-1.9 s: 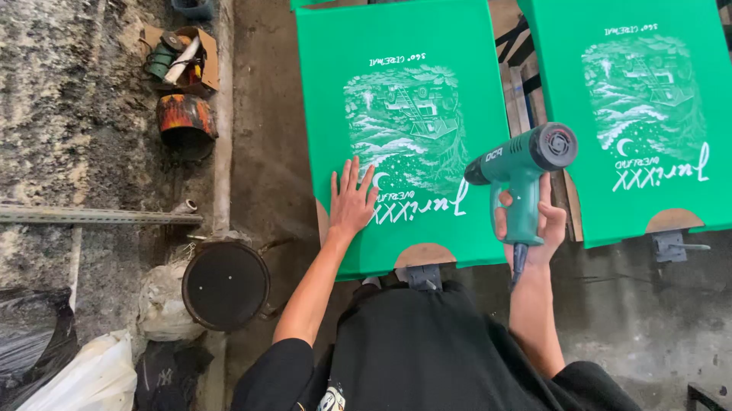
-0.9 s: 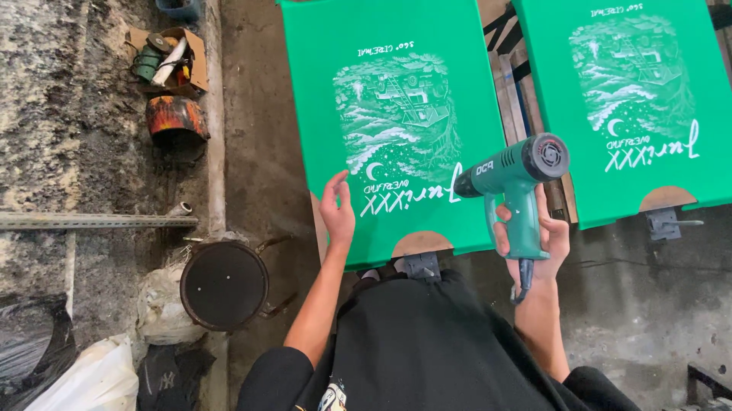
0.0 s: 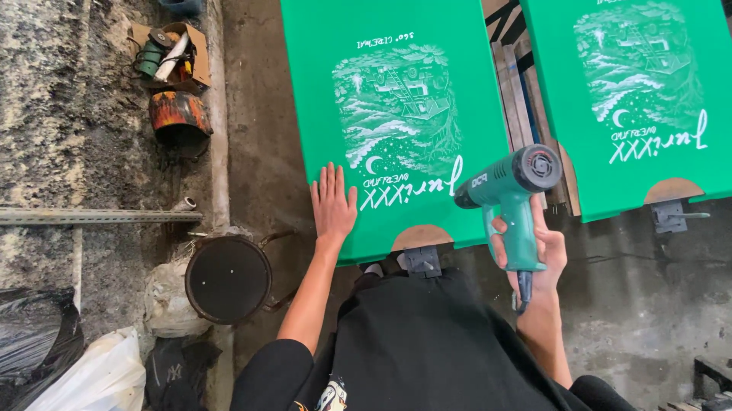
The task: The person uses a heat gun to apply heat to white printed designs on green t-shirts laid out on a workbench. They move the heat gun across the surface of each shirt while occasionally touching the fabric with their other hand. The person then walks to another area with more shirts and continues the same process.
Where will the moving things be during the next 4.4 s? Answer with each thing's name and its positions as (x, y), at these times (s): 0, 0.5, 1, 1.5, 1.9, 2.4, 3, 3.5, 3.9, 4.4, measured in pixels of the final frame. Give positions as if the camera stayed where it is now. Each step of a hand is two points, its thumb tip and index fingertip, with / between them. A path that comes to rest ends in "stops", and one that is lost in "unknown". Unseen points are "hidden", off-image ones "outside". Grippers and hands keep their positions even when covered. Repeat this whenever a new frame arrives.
green and black heat gun: (512, 192) (514, 167) (497, 166) (491, 184) (465, 186) (445, 188) (428, 187) (418, 185) (401, 196) (392, 181)
left hand: (353, 187)/(341, 167) (354, 189)/(338, 168) (353, 190)/(337, 168) (353, 189)/(337, 167) (351, 189)/(337, 169) (350, 189)/(337, 168) (348, 189)/(336, 169) (330, 186)/(327, 166) (327, 191)/(323, 171) (340, 198)/(317, 175)
right hand: (538, 230)/(530, 177) (538, 202)/(535, 148) (529, 198)/(518, 147) (521, 223)/(511, 169) (496, 222)/(480, 167) (476, 221)/(462, 167) (460, 218)/(445, 166) (450, 215)/(432, 165) (439, 223)/(413, 175) (428, 209)/(404, 160)

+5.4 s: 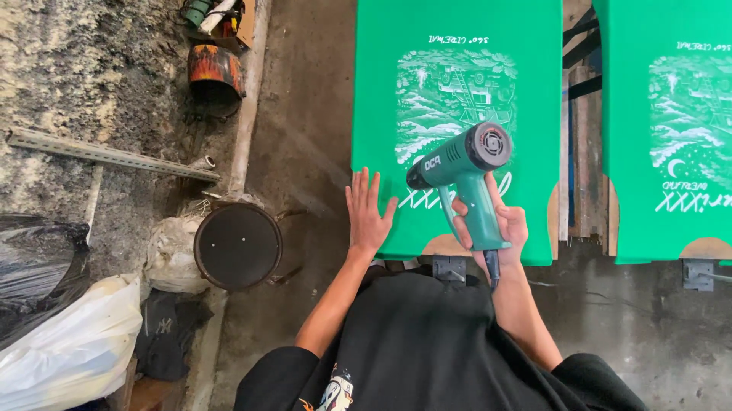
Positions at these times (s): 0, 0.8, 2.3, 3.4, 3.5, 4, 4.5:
green and black heat gun: (467, 174) (511, 178) (474, 146) (493, 112) (499, 111) (545, 124) (535, 151)
left hand: (397, 197)/(378, 171) (405, 201)/(381, 170) (414, 195)/(388, 161) (402, 163)/(393, 135) (401, 162)/(391, 132) (403, 155)/(391, 126) (403, 155)/(391, 126)
right hand: (503, 205)/(485, 155) (541, 213)/(531, 157) (512, 175)/(493, 125) (523, 142)/(512, 93) (530, 144)/(518, 95) (572, 156)/(567, 104) (574, 186)/(555, 131)

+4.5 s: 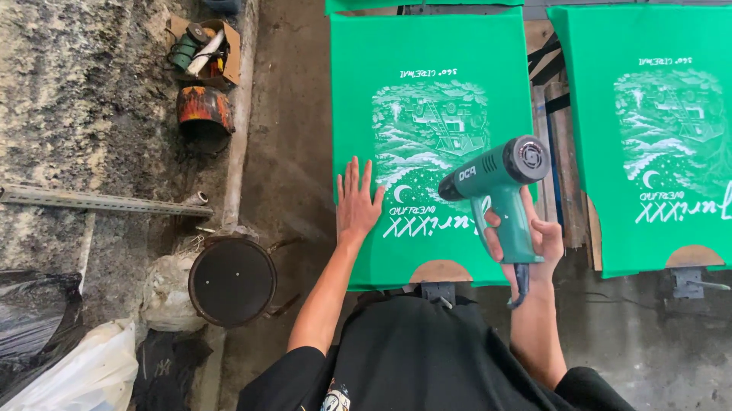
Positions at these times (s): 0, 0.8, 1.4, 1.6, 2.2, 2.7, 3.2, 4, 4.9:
green and black heat gun: (501, 185) (547, 184) (565, 198) (566, 208) (578, 182) (564, 146) (467, 149) (422, 132) (478, 129)
left hand: (383, 188)/(369, 161) (397, 207)/(384, 180) (407, 212)/(392, 185) (408, 211)/(393, 183) (428, 225)/(421, 196) (426, 224)/(420, 195) (434, 232)/(429, 204) (423, 224)/(417, 197) (424, 224)/(416, 195)
right hand: (539, 219)/(518, 165) (580, 220)/(569, 165) (604, 234)/(581, 179) (607, 248)/(584, 195) (616, 215)/(593, 164) (595, 176)/(582, 130) (505, 177)/(478, 135) (452, 157)/(431, 117) (514, 156)/(492, 111)

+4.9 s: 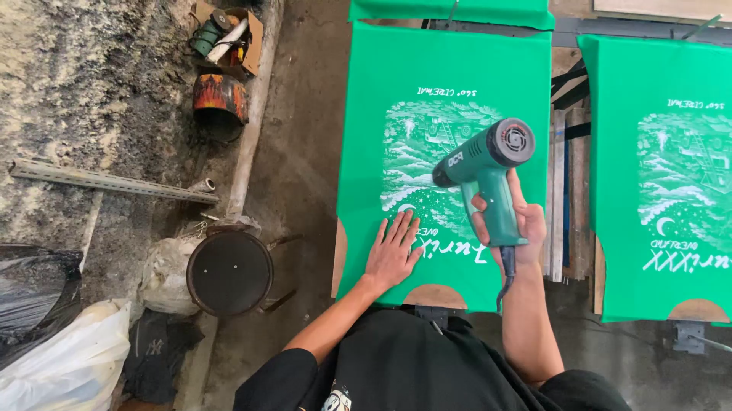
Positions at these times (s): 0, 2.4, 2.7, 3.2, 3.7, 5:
green and black heat gun: (488, 168) (553, 145) (534, 140) (493, 112) (549, 121) (573, 95)
right hand: (522, 202)/(505, 150) (585, 184)/(571, 134) (563, 179)/(549, 126) (527, 142)/(510, 100) (578, 154)/(566, 109) (598, 122)/(591, 89)

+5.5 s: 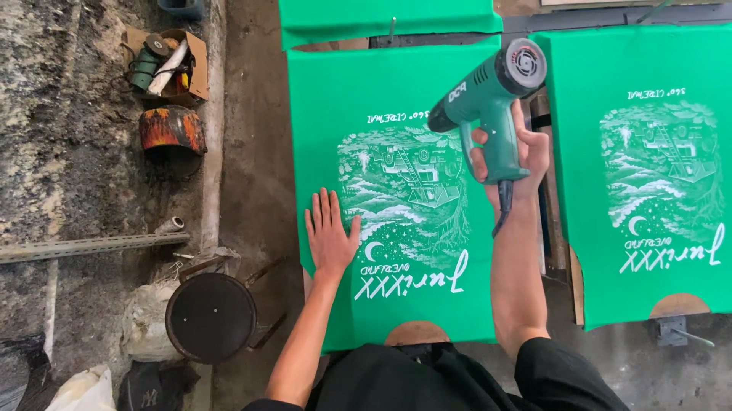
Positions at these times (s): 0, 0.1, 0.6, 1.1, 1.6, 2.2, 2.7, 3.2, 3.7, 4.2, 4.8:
green and black heat gun: (493, 100) (487, 92) (484, 79) (466, 81) (446, 79) (410, 81) (461, 86) (474, 84) (414, 86) (379, 113) (400, 147)
right hand: (525, 129)/(516, 86) (517, 121)/(509, 78) (509, 105)/(505, 61) (498, 107)/(488, 64) (476, 104)/(465, 59) (443, 102)/(426, 60) (492, 111)/(484, 68) (500, 112)/(498, 67) (448, 111)/(432, 64) (422, 139)/(395, 91) (440, 176)/(411, 125)

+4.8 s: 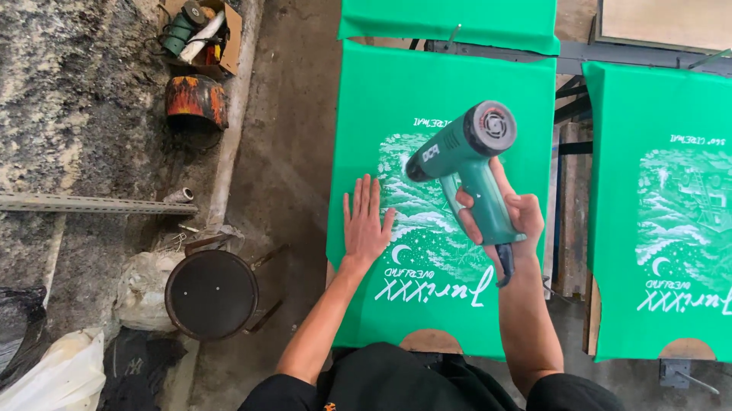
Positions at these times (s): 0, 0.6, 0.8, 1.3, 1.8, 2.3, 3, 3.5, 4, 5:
green and black heat gun: (470, 159) (469, 121) (478, 122) (462, 172) (439, 144) (500, 153) (556, 147) (570, 189) (589, 271) outside
left hand: (392, 209)/(376, 180) (404, 215)/(386, 181) (404, 215)/(386, 181) (392, 209)/(372, 180) (397, 210)/(382, 179) (403, 214)/(389, 181) (425, 207)/(415, 171) (425, 207)/(414, 173) (421, 244)/(412, 212) (376, 274)/(373, 246)
right hand: (513, 195)/(481, 138) (504, 159)/(487, 106) (514, 161)/(496, 105) (508, 210)/(473, 156) (482, 182)/(454, 126) (536, 195)/(516, 134) (584, 192)/(575, 138) (600, 236)/(593, 175) (623, 329)/(608, 254) outside

